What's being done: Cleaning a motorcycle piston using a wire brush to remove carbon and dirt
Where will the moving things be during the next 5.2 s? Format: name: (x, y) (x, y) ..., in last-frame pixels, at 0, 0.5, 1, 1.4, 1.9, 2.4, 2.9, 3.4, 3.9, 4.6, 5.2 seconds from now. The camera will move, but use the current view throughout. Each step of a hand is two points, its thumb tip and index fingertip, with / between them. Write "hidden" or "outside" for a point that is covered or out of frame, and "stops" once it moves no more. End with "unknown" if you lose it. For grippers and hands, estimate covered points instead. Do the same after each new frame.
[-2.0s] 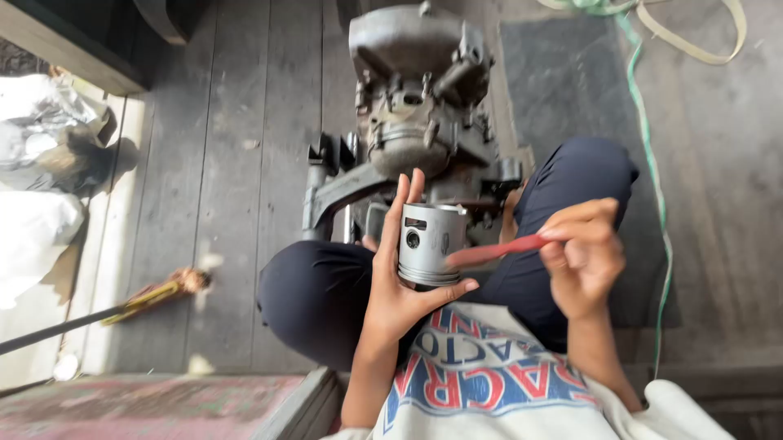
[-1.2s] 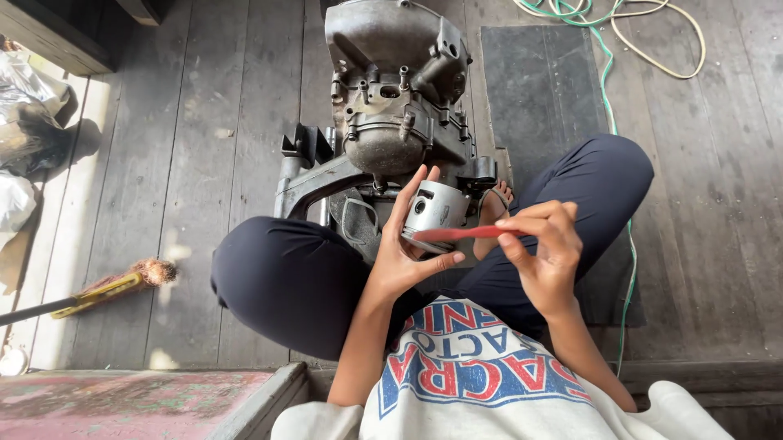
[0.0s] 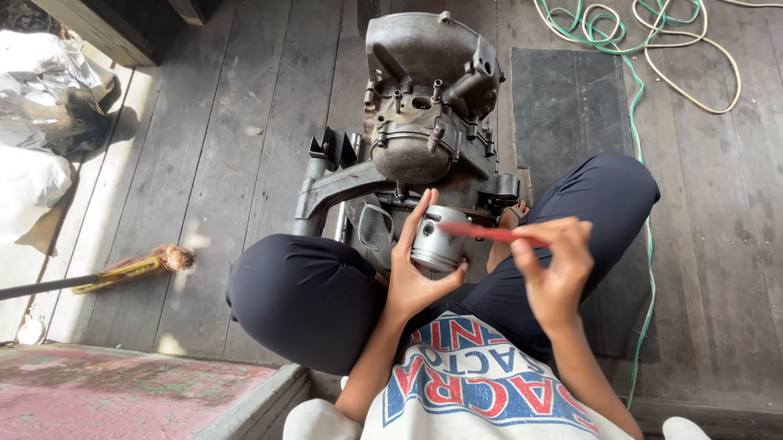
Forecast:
red-handled wire brush: (502, 235) (490, 244) (523, 218) (506, 234) (494, 250) (517, 218) (482, 251) (500, 215) (500, 229) (493, 234) (517, 213)
left hand: (470, 269)/(429, 192) (467, 251)/(424, 188) (473, 260)/(435, 193) (475, 264)/(438, 193) (471, 261)/(435, 193) (474, 264)/(438, 195) (469, 257)/(434, 194) (466, 257)/(427, 195) (471, 259)/(435, 193) stops
right hand: (516, 234)/(519, 232) (495, 243)/(509, 241) (522, 225)/(540, 229) (513, 232)/(531, 235) (494, 249)/(511, 249) (514, 227)/(531, 228) (491, 244)/(508, 243) (494, 224)/(513, 225) (506, 225)/(525, 226) (494, 231)/(517, 232) (509, 223)/(532, 224)

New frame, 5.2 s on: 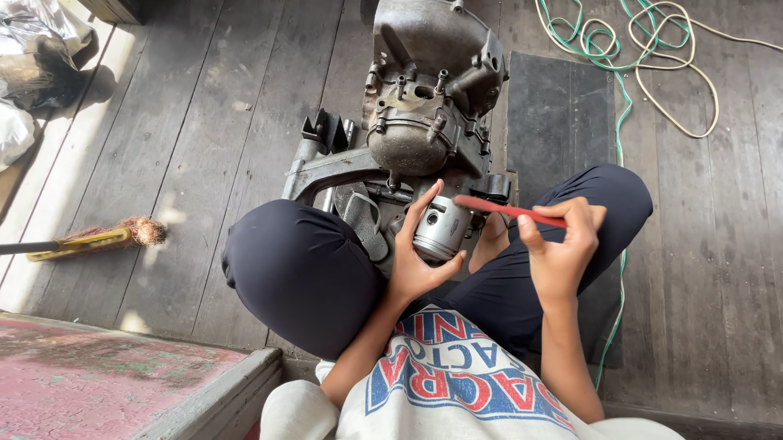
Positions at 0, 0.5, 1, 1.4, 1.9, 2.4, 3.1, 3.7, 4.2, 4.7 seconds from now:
red-handled wire brush: (514, 211) (475, 245) (510, 224) (518, 221) (492, 232) (523, 211) (517, 226) (486, 246) (512, 222) (493, 237)
right hand: (506, 220)/(526, 224) (481, 239)/(502, 243) (505, 233)/(520, 237) (510, 226)/(531, 230) (490, 232)/(516, 235) (514, 223)/(534, 223) (510, 234)/(535, 234) (487, 243)/(508, 245) (503, 232)/(526, 235) (492, 233)/(517, 238)

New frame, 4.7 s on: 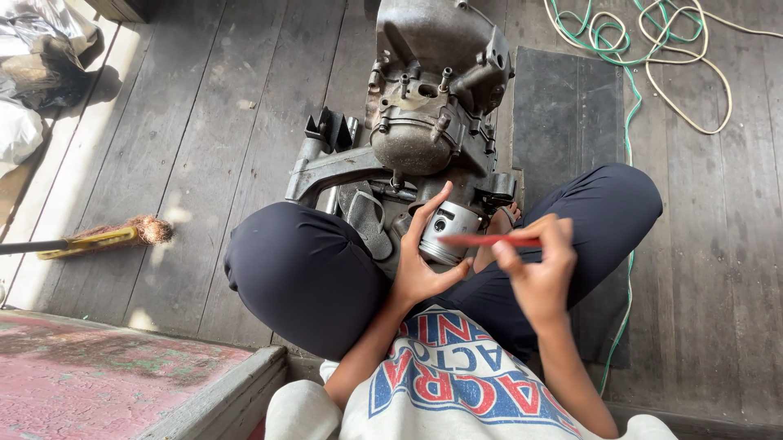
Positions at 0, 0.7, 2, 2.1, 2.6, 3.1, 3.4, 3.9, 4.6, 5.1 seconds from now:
silver metal piston: (449, 233) (447, 233) (444, 230) (443, 230) (441, 226) (413, 224) (410, 229) (415, 236) (454, 229) (483, 140)
red-handled wire brush: (497, 241) (516, 226) (481, 251) (487, 250) (504, 229) (459, 257) (449, 260) (496, 231) (506, 231) (562, 202)
left hand: (474, 259)/(449, 191) (472, 257)/(446, 190) (471, 255)/(445, 189) (468, 254)/(441, 188) (463, 244)/(434, 184) (384, 237)/(407, 188) (375, 227)/(400, 192) (381, 228)/(411, 202) (404, 223)/(449, 186) (406, 129)/(475, 46)
right hand: (495, 237)/(520, 241) (512, 227)/(540, 234) (485, 247)/(505, 247) (478, 256)/(497, 255) (503, 232)/(523, 242) (458, 260)/(477, 265) (457, 256)/(469, 264) (494, 240)/(493, 255) (510, 242)/(505, 257) (562, 230)/(608, 197)

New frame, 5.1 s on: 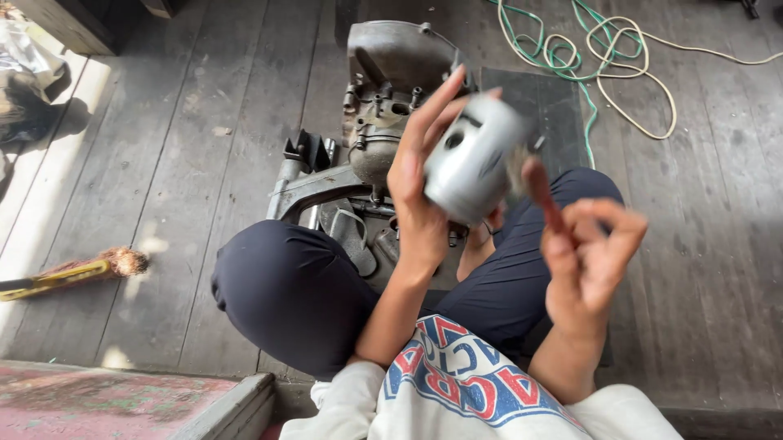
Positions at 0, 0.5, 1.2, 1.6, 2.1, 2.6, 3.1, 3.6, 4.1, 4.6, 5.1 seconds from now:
silver metal piston: (477, 159) (449, 208) (469, 210) (463, 211) (451, 212) (430, 217) (432, 238) (426, 230) (430, 213) (430, 212) (437, 209)
red-handled wire brush: (549, 210) (496, 260) (500, 260) (488, 266) (528, 238) (471, 271) (500, 256) (437, 287) (516, 230) (490, 252) (496, 258)
left hand: (410, 153)/(463, 78) (398, 199)/(451, 152) (430, 186)/(477, 164) (427, 191)/(472, 158) (412, 196)/(462, 156) (381, 202)/(445, 157) (385, 221)/(439, 177) (379, 216)/(434, 175) (387, 198)/(431, 158) (380, 194)/(432, 158) (385, 190)/(441, 156)
right hand: (552, 236)/(590, 204) (513, 273)/(520, 259) (521, 277)/(527, 262) (504, 279)/(513, 268) (535, 267)/(540, 253) (494, 286)/(498, 274) (513, 276)/(524, 277) (466, 302)/(474, 296) (525, 258)/(535, 254) (512, 264)/(525, 262) (506, 273)/(515, 275)

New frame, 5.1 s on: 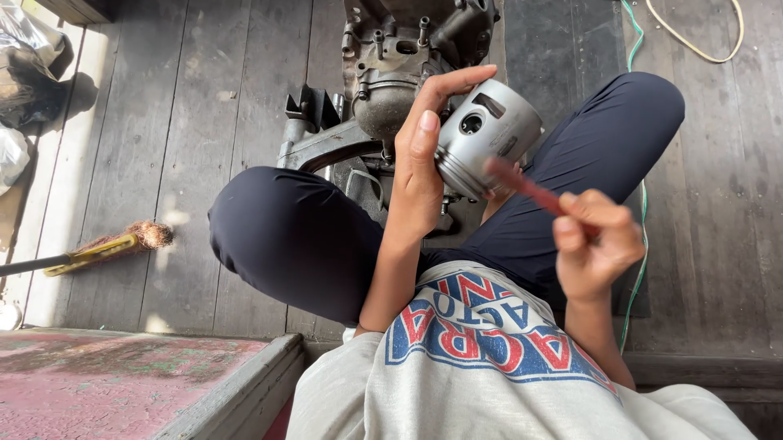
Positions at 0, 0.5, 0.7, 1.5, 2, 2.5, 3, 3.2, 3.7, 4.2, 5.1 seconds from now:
silver metal piston: (487, 138) (490, 143) (489, 152) (467, 171) (463, 173) (452, 169) (446, 171) (446, 174) (467, 168) (487, 175) (482, 175)
red-handled wire brush: (543, 198) (578, 176) (524, 215) (504, 224) (499, 229) (537, 188) (527, 198) (494, 222) (559, 186) (572, 197) (519, 236)
left hand: (430, 117)/(488, 77) (457, 140)/(493, 81) (453, 156)/(494, 85) (410, 143)/(489, 115) (419, 151)/(476, 123) (420, 153)/(462, 121) (403, 150)/(455, 117) (404, 154)/(455, 122) (411, 173)/(482, 115) (416, 270)/(500, 114) (403, 265)/(494, 112)
right hand: (555, 213)/(565, 215) (587, 201)/(597, 195) (554, 216)/(567, 215) (538, 232)/(543, 226) (519, 237)/(521, 227) (542, 214)/(545, 203) (546, 216)/(551, 200) (513, 236)/(515, 227) (573, 211)/(567, 197) (596, 228)/(591, 208) (536, 243)/(548, 232)

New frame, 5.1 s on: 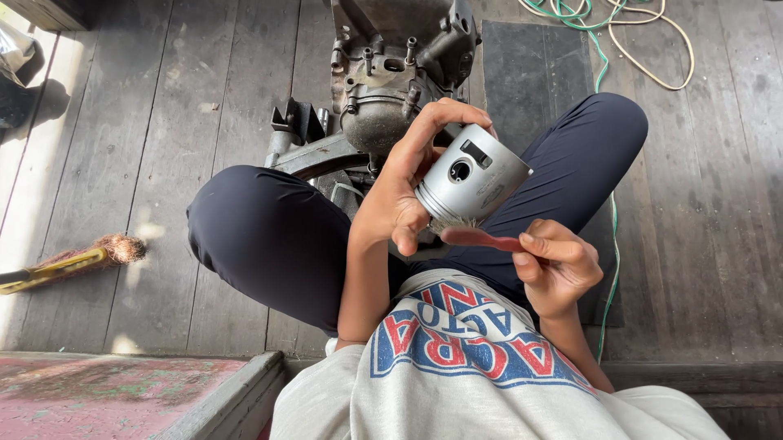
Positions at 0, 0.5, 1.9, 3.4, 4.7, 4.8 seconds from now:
silver metal piston: (472, 180) (465, 175) (447, 187) (442, 149) (447, 168) (450, 168)
red-handled wire brush: (503, 243) (532, 221) (505, 247) (516, 210) (536, 205) (547, 201)
left hand: (397, 266)/(483, 122) (388, 274)/(470, 121) (374, 267)/(457, 127) (404, 222)/(442, 93) (398, 244)/(452, 106) (406, 245)/(456, 107)
right hand: (519, 250)/(530, 240) (551, 246)/(547, 231) (519, 256)/(530, 255) (526, 229)/(530, 222) (545, 233)/(545, 227) (557, 228)/(567, 223)

